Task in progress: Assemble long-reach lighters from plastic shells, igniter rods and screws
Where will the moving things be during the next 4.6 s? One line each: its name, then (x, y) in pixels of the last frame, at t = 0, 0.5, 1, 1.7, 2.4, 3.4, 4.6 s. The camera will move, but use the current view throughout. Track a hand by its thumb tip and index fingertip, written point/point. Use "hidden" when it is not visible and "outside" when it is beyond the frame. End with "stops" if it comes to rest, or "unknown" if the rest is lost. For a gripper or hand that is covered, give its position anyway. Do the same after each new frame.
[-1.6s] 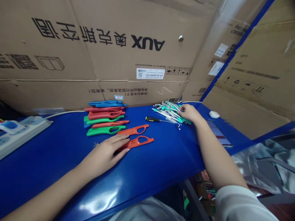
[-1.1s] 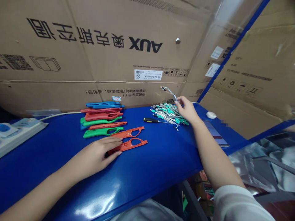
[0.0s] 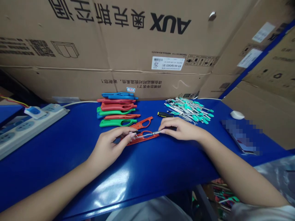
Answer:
metal igniter rod with teal tip: (158, 132) (158, 134) (158, 134) (156, 134) (162, 136) (155, 140) (156, 139)
left hand: (134, 134)/(136, 133) (137, 136)/(141, 135) (138, 138)/(142, 137) (138, 137)/(140, 137) (136, 139)/(141, 138) stops
right hand: (162, 132)/(160, 135) (163, 135)/(163, 134) (162, 133)/(163, 135) (163, 131)/(162, 137) (154, 140)/(163, 136) (149, 144)/(148, 144) (150, 144)/(150, 142)

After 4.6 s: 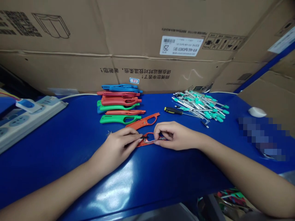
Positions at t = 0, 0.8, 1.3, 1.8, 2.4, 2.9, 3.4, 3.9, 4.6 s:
metal igniter rod with teal tip: (164, 138) (164, 138) (169, 135) (167, 137) (167, 133) (167, 136) (167, 135) stops
left hand: (141, 139)/(145, 138) (134, 148)/(145, 135) (144, 146)/(150, 135) (144, 148)/(153, 138) (140, 147)/(154, 138) (140, 147)/(154, 140) (142, 147)/(151, 142) (142, 146)/(152, 140) (136, 149)/(154, 140)
right hand: (157, 143)/(157, 141) (154, 147)/(160, 147) (156, 136)/(156, 139) (165, 144)/(159, 143) (160, 135)/(157, 134) (166, 141)/(160, 143) (160, 141)/(158, 140) (161, 142)/(160, 141) (157, 141)/(156, 141)

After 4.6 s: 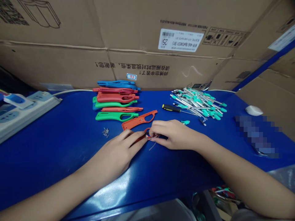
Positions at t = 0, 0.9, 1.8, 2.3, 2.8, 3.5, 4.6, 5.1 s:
left hand: (132, 147)/(150, 138) (131, 147)/(151, 139) (134, 146)/(149, 140) (133, 147)/(148, 140) (132, 149)/(147, 140) (128, 142)/(147, 135) stops
right hand: (154, 139)/(153, 139) (157, 136)/(155, 138) (154, 140)/(150, 141) (155, 140)/(150, 142) (155, 140)/(152, 142) (189, 100)/(189, 102) (185, 108)/(185, 104) (186, 106)/(182, 103)

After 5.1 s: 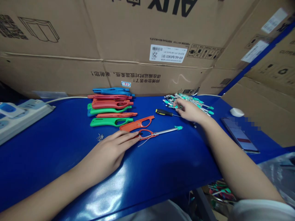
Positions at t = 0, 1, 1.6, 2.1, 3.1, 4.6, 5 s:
red plastic lighter shell half: (140, 136) (140, 136) (140, 137) (140, 137) (139, 142) (136, 144) (136, 144)
teal plastic trigger: hidden hidden hidden (182, 105) (146, 138) (141, 141) (142, 141)
left hand: (123, 146)/(142, 138) (123, 147)/(143, 139) (123, 146)/(144, 138) (123, 146)/(143, 139) (134, 147)/(141, 141) (133, 149)/(140, 141) (133, 150)/(142, 139)
right hand: (178, 110)/(174, 108) (174, 108)/(174, 109) (177, 107)/(175, 106) (176, 107)/(177, 108) (153, 136)/(152, 141) (150, 140)/(150, 143) (151, 141)/(150, 145)

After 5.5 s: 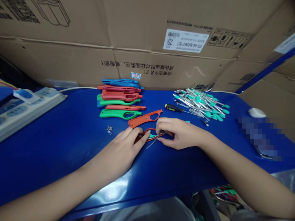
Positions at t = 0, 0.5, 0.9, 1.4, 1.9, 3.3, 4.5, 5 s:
left hand: (137, 145)/(151, 134) (133, 147)/(152, 137) (134, 147)/(151, 134) (135, 146)/(150, 134) (134, 145)/(150, 134) (133, 145)/(149, 136) (129, 148)/(148, 136) (133, 144)/(152, 136)
right hand: (161, 139)/(161, 138) (160, 142)/(160, 141) (161, 140)/(158, 138) (160, 137)/(158, 136) (161, 139)/(158, 139) (160, 136)/(146, 129) (161, 139)/(147, 131) (187, 102)/(181, 100)

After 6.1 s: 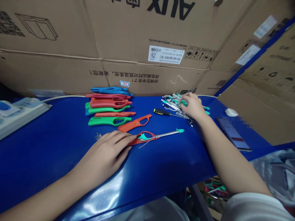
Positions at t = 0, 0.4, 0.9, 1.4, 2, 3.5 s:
red plastic lighter shell half: (139, 139) (139, 139) (139, 140) (136, 140) (130, 143) (134, 142)
small white and metal igniter piece: hidden hidden hidden (160, 98) (122, 132) (128, 137)
left hand: (132, 148)/(138, 139) (132, 148)/(138, 141) (132, 149)/(137, 140) (135, 143)/(139, 129) (129, 133)/(131, 134) (132, 138)/(132, 139)
right hand: (182, 105)/(179, 103) (178, 105)/(177, 106) (175, 104)/(178, 106) (163, 103)/(166, 104) (142, 155)/(138, 152) (142, 138)/(141, 139)

